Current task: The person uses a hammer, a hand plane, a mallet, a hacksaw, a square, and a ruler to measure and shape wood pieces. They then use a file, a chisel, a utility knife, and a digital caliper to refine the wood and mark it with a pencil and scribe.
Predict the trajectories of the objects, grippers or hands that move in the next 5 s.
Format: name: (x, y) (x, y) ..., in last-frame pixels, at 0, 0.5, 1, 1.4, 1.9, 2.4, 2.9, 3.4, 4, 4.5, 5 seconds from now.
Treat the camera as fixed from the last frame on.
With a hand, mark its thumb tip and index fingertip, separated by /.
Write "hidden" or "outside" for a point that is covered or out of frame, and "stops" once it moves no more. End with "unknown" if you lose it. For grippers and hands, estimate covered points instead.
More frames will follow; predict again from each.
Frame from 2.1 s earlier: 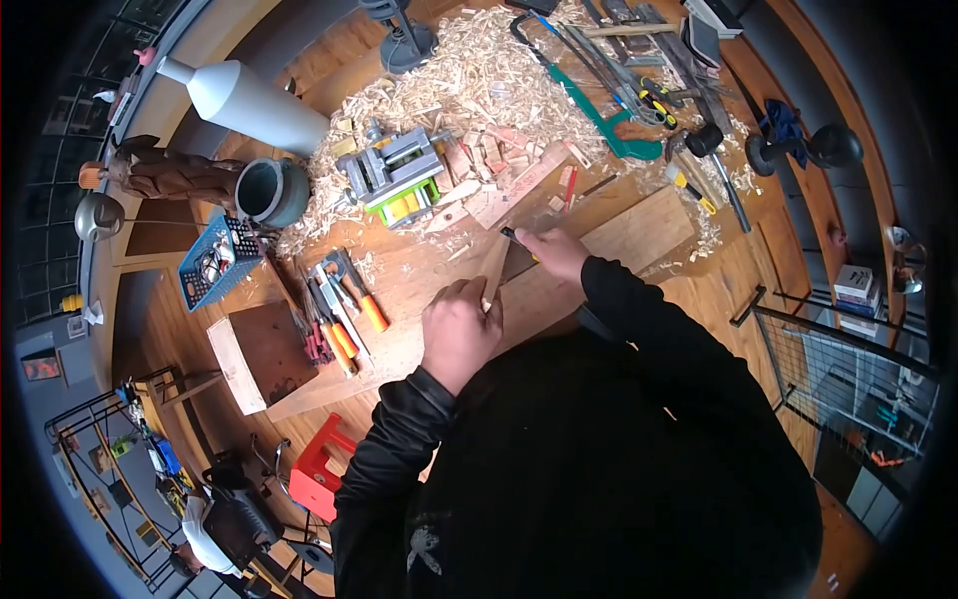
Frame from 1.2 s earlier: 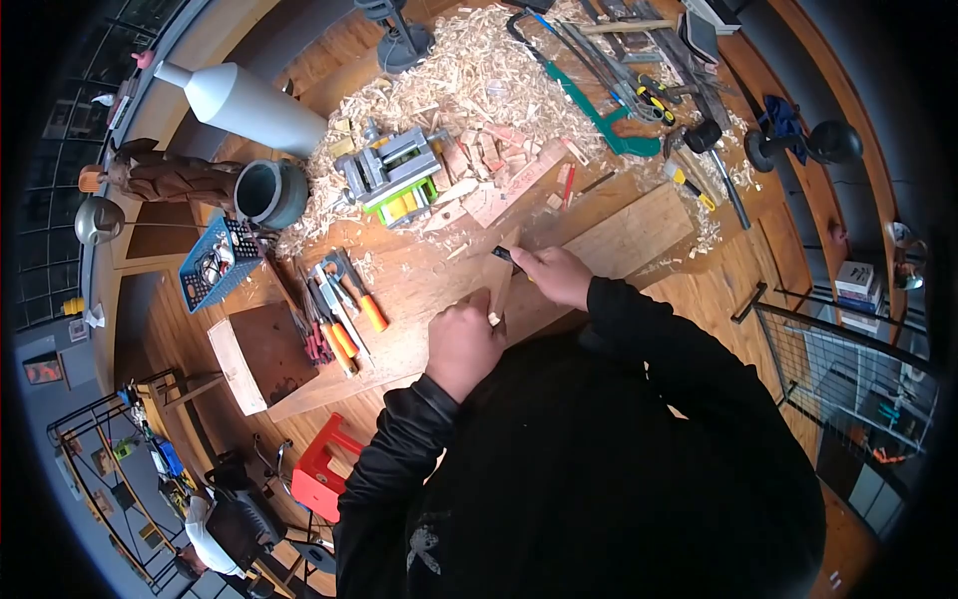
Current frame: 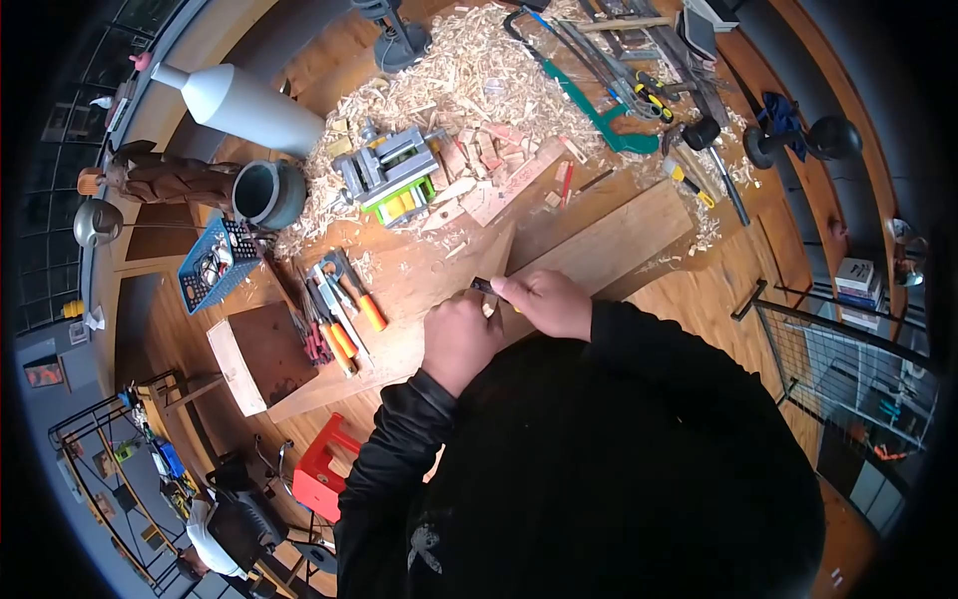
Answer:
yellow and black utility knife: (509, 299) (516, 297) (546, 271) (547, 262) (533, 251) (525, 264) (534, 259) (537, 270) (540, 278) (551, 275) (545, 287)
right hand: (499, 278)/(516, 305) (499, 274)/(518, 303) (531, 237)/(533, 263) (529, 235)/(539, 253) (530, 256)/(529, 240) (531, 268)/(527, 254) (536, 265)/(535, 249) (536, 274)/(537, 259) (519, 249)/(533, 275) (532, 249)/(542, 272) (541, 294)/(551, 285)

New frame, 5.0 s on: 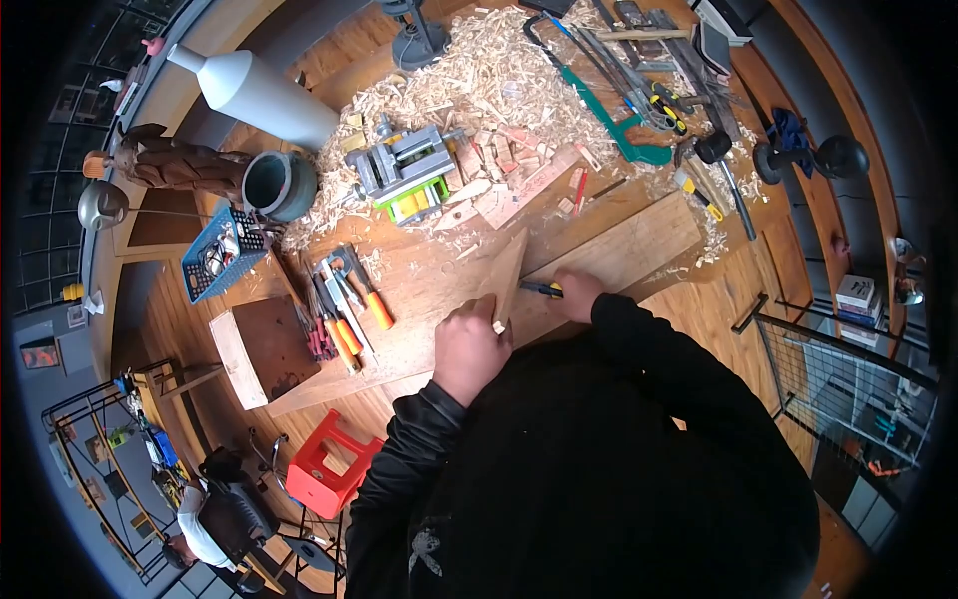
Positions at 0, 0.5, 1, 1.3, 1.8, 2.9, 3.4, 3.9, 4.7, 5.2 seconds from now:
yellow and black utility knife: (555, 292) (560, 287) (572, 275) (570, 273) (551, 259) (527, 278) (516, 301) (526, 309) (544, 249) (532, 256)
left hand: (502, 319)/(493, 300) (500, 333)/(494, 307) (497, 335)/(488, 309) (499, 334)/(490, 309) (497, 332)/(488, 310) (489, 324)/(481, 302) (485, 320)/(477, 308) (483, 317)/(476, 302) (480, 320)/(474, 304) (480, 324)/(471, 306)
right hand: (551, 299)/(560, 290) (550, 297)/(562, 287) (562, 287)/(571, 281) (555, 272)/(562, 274) (534, 257)/(545, 264) (517, 287)/(530, 284) (507, 316)/(523, 312) (515, 320)/(528, 306) (538, 255)/(545, 249) (527, 261)/(533, 254)

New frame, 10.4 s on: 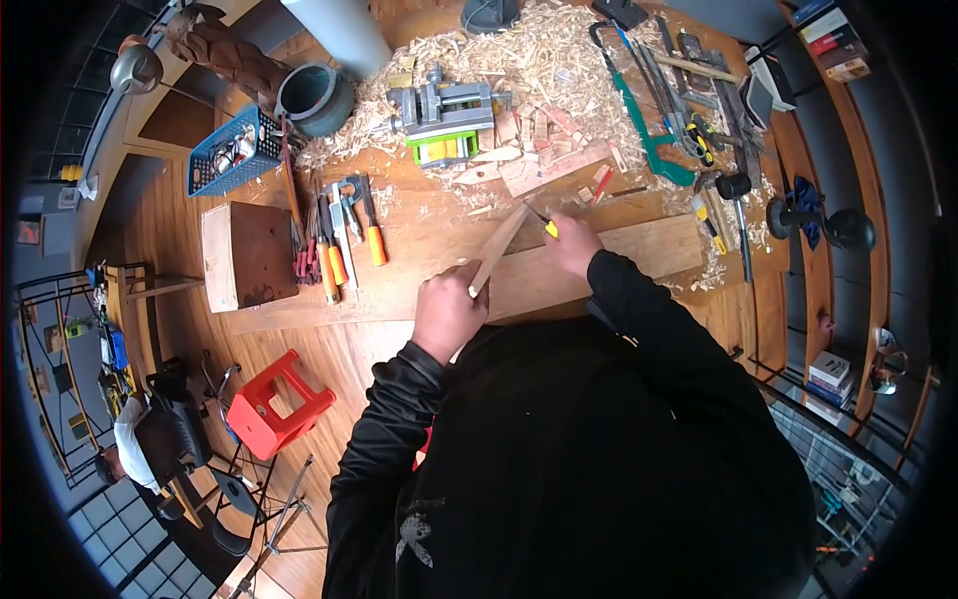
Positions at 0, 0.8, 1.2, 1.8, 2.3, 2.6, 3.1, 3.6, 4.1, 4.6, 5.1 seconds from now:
small thin wooden board: hidden (523, 258) (526, 257) (527, 259) (517, 239) (512, 241) (501, 244) (498, 245) stops
yellow and black utility knife: (554, 231) (564, 246) (565, 240) (572, 234) (575, 222) (565, 234) (566, 235) (559, 236) stops
right hand: (546, 232)/(553, 229) (560, 250)/(562, 241) (566, 244)/(566, 235) (572, 235)/(577, 233) (555, 221)/(570, 229) (549, 205)/(559, 226) (549, 196)/(553, 220) (543, 198)/(543, 220) (544, 196)/(549, 225) stops

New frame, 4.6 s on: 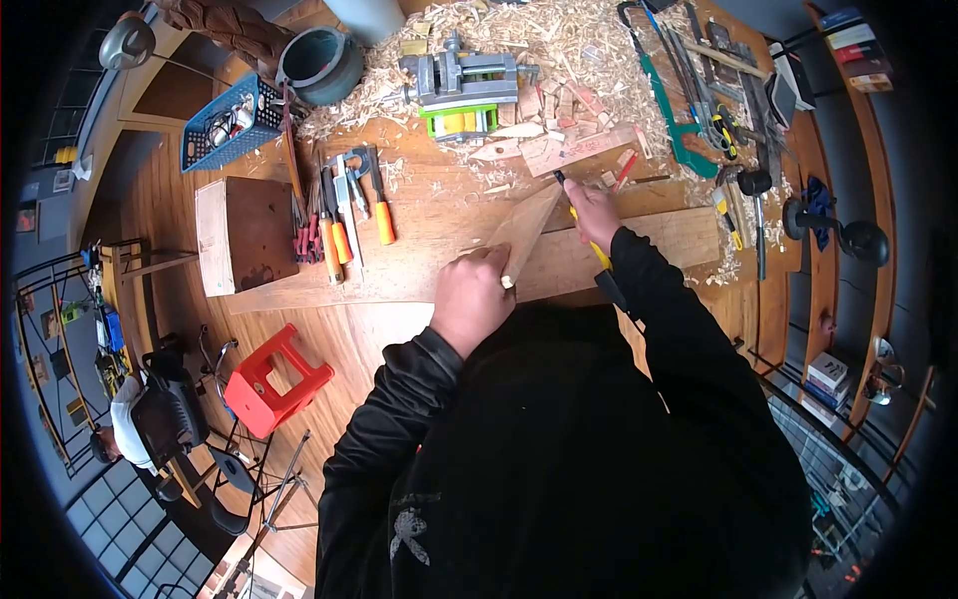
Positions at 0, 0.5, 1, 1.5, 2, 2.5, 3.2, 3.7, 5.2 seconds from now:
yellow and black utility knife: (581, 223) (578, 224) (571, 236) (559, 252) (528, 287) (572, 263) (610, 240) (581, 216) (579, 208)
left hand: (503, 276)/(508, 250) (499, 276)/(502, 250) (499, 274)/(502, 247) (497, 276)/(499, 250) (498, 272)/(490, 266) (498, 272)/(495, 260) (503, 260)/(501, 242) (502, 267)/(500, 246) (496, 278)/(497, 253)
right hand: (568, 183)/(571, 212) (564, 184)/(571, 214) (556, 194)/(560, 224) (543, 213)/(548, 246) (513, 255)/(518, 277) (563, 211)/(558, 248) (588, 198)/(592, 220) (568, 178)/(572, 204) (566, 178)/(573, 205)

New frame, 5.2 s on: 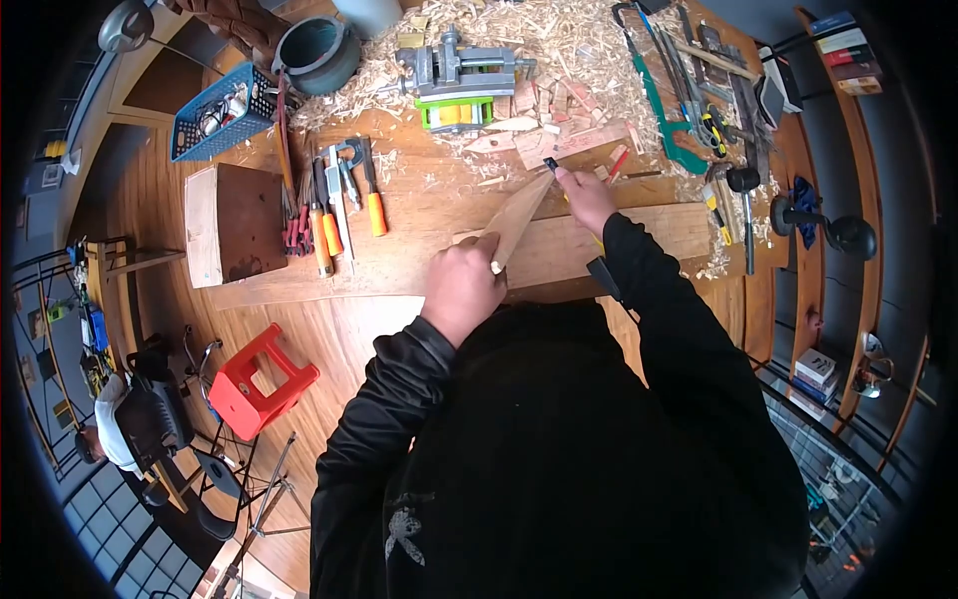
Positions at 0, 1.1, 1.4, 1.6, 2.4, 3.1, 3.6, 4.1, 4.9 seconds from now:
small thin wooden board: (512, 219) (518, 217) (515, 220) (519, 213) (527, 215) (591, 204) (619, 200) (630, 202) (608, 206)
yellow and black utility knife: (573, 201) (557, 230) (556, 242) (543, 251) (617, 232) (719, 177) (710, 109) (706, 95) (719, 110)
left hand: (494, 266)/(495, 240) (500, 262)/(499, 239) (499, 266)/(500, 238) (499, 265)/(496, 249) (507, 254)/(505, 235) (573, 241)/(569, 222) (609, 245)/(602, 226) (621, 254)/(614, 231) (584, 254)/(585, 232)
right hand: (560, 170)/(567, 197) (539, 201)/(550, 225) (539, 207)/(549, 242) (528, 222)/(540, 250) (607, 244)/(615, 233) (704, 157)/(703, 152) (706, 117)/(710, 112) (710, 111)/(712, 99) (691, 155)/(695, 145)

